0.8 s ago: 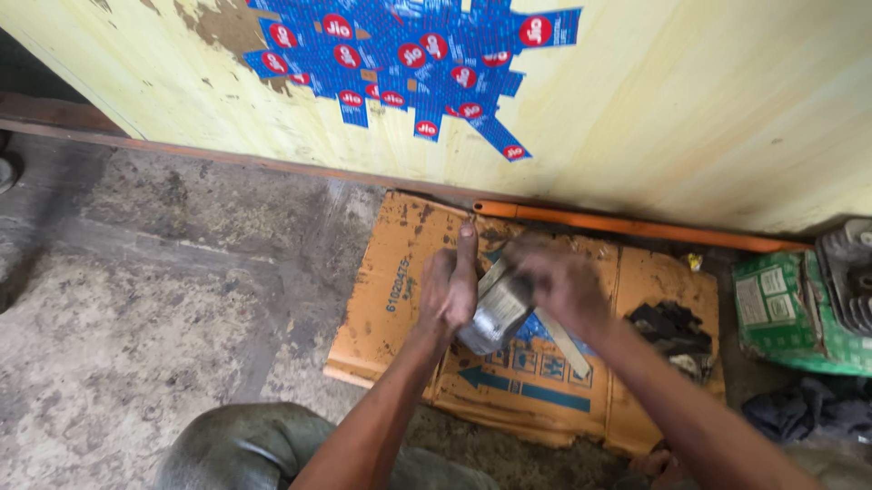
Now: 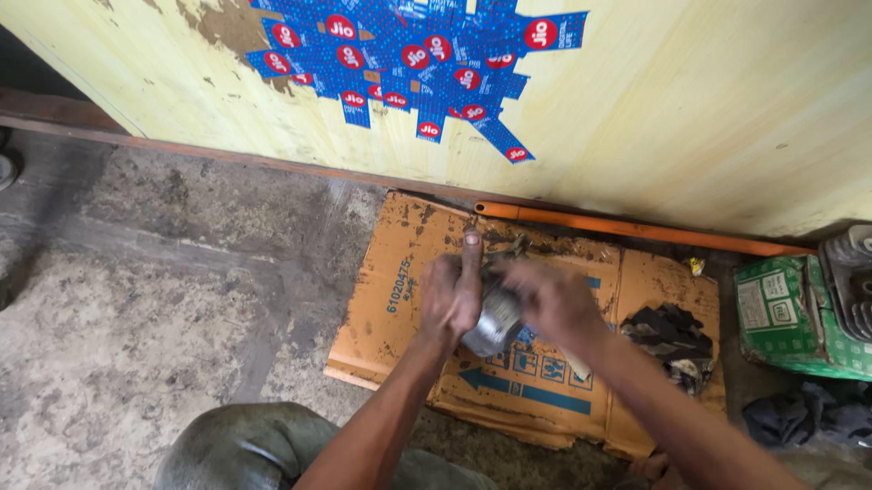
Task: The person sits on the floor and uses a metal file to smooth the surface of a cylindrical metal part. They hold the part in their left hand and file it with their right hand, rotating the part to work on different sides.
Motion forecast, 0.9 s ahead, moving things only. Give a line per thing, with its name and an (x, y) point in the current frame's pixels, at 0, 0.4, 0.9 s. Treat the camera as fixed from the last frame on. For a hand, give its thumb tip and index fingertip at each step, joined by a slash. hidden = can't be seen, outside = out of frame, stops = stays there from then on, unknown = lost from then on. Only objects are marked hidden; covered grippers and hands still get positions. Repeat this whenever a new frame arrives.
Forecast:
left hand: (469, 233)/(486, 277) (466, 228)/(476, 284) (454, 220)/(478, 276)
right hand: (507, 281)/(496, 270) (523, 290)/(498, 278) (519, 298)/(500, 297)

